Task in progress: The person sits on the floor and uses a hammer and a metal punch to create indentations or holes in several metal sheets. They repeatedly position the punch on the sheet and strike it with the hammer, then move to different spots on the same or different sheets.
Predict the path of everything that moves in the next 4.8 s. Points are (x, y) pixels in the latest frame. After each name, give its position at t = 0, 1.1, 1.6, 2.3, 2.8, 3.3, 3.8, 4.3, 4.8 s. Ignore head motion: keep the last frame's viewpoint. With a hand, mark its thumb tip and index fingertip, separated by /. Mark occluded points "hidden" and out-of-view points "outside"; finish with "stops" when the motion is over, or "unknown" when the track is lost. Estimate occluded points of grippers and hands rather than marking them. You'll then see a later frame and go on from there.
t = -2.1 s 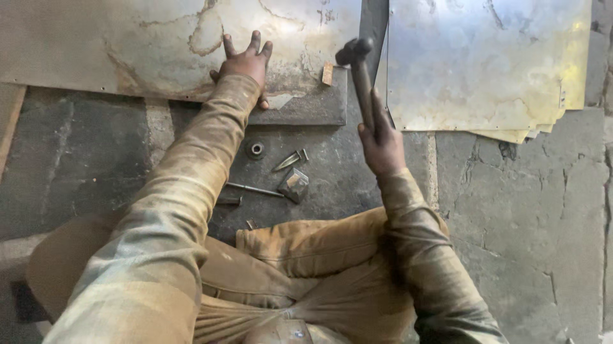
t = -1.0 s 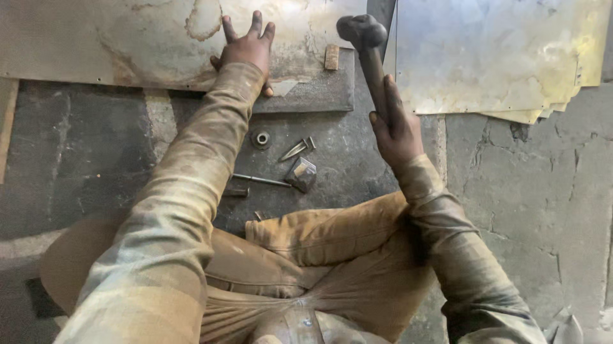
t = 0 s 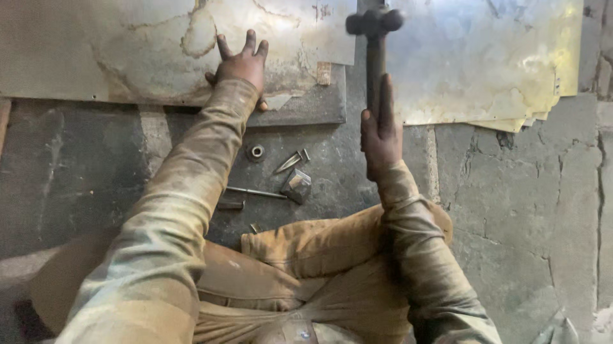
ball-peen hammer: (376, 72) (344, 91) (366, 197) (346, 211) (346, 211) (360, 159) (294, 141) (248, 107) (261, 111)
rust-stained metal sheet with notched corner: (182, 40) (181, 37) (166, 2) outside hidden outside outside outside outside
left hand: (258, 107)/(267, 41) (257, 98)/(269, 32) (169, 59)/(153, 61) (208, 104)/(161, 50) (199, 20)/outside (180, 71)/(153, 76) (223, 65)/(196, 65) (226, 70)/(208, 74) (221, 69)/(203, 71)
right hand: (361, 112)/(383, 75) (342, 126)/(357, 92) (356, 171)/(359, 151) (368, 37)/(388, 1) unknown

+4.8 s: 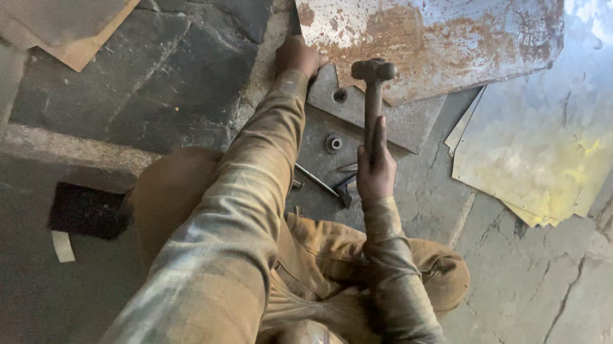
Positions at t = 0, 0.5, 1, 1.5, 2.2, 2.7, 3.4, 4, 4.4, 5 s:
ball-peen hammer: (373, 117) (359, 232) (334, 273) stops
rust-stained metal sheet with notched corner: (431, 29) (433, 26) (438, 37) (444, 47) (430, 69) (427, 70) (430, 73) (455, 90) stops
small steel ring die: (333, 143) (333, 143) (333, 143) (338, 129) (374, 134) (379, 128) hidden hidden hidden hidden
long thin metal punch: (317, 180) (317, 180) (317, 180) (317, 180) (317, 180) (317, 180) (317, 180) (335, 124) (356, 60) (350, 78)
left hand: (326, 56)/(305, 48) (325, 52)/(305, 47) (310, 54)/(287, 50) (324, 29)/(315, 45) (309, 64)/(292, 59) (317, 52)/(305, 46) (309, 53)/(284, 47) (341, 85)/(324, 95) (343, 1)/outside (346, 8)/(341, 20)
right hand: (361, 149)/(383, 119) (354, 249)/(364, 215) (332, 155)/(338, 134) (332, 131)/(344, 122) (391, 126)/(383, 123) (389, 116)/(387, 116) (380, 103)/(377, 108) (364, 224)/(362, 211) (324, 247)/(337, 215) (328, 247)/(339, 217)

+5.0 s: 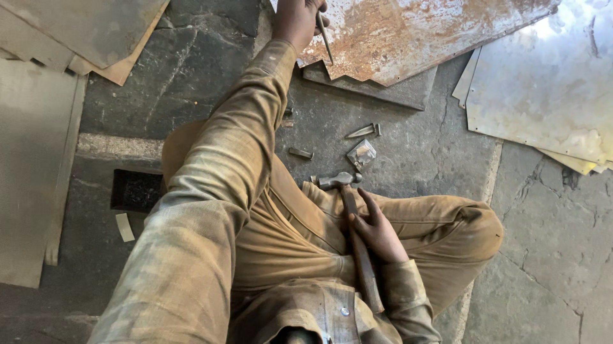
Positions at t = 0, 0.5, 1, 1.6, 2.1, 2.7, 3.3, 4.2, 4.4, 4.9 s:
ball-peen hammer: (357, 237) (357, 237) (358, 238) (358, 238) (357, 238) (420, 138) (582, 121) outside (420, 66) (429, 60)
long thin metal punch: (323, 33) (325, 35) (326, 35) (327, 35) (336, 38) (367, 22) (361, 24) (355, 33) stops
left hand: outside/(324, 2) outside/(325, 3) outside outside/(327, 2) outside (374, 27)/(384, 25) (367, 29)/(386, 18) (365, 32)/(366, 38) (361, 36)/(363, 40) (361, 33)/(369, 31)
right hand: (351, 218)/(359, 189) (350, 218)/(359, 190) (350, 219)/(360, 191) (350, 219)/(359, 190) (348, 231)/(362, 192) (403, 176)/(430, 134) (523, 89)/outside (537, 73)/outside (435, 118)/(461, 47) (433, 104)/(458, 42)

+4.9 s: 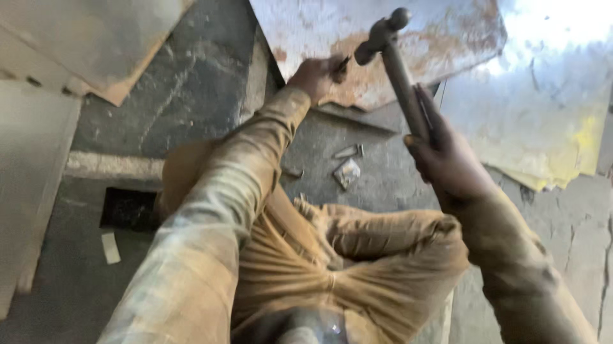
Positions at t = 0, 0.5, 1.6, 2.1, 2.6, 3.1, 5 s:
ball-peen hammer: (404, 91) (398, 115) (373, 123) (379, 122) (381, 124) (381, 124) hidden
rust-stained metal sheet with notched corner: (383, 36) (383, 36) (383, 36) (383, 36) (383, 36) (435, 66) outside
long thin metal punch: (341, 66) (339, 69) (397, 61) (346, 169) stops
small metal rivet: (361, 150) (361, 150) (361, 150) (339, 118) (314, 82) hidden hidden
left hand: (343, 66)/(350, 65) (342, 70)/(348, 67) (319, 27)/(321, 23) (345, 146)/(349, 145) (306, 80)/(306, 74) (303, 91)/(303, 88) outside
right hand: (408, 127)/(426, 78) (394, 159)/(411, 114) (369, 158)/(382, 125) (373, 158)/(386, 124) (375, 158)/(389, 124) (375, 158)/(389, 125) (270, 108)/(259, 89)

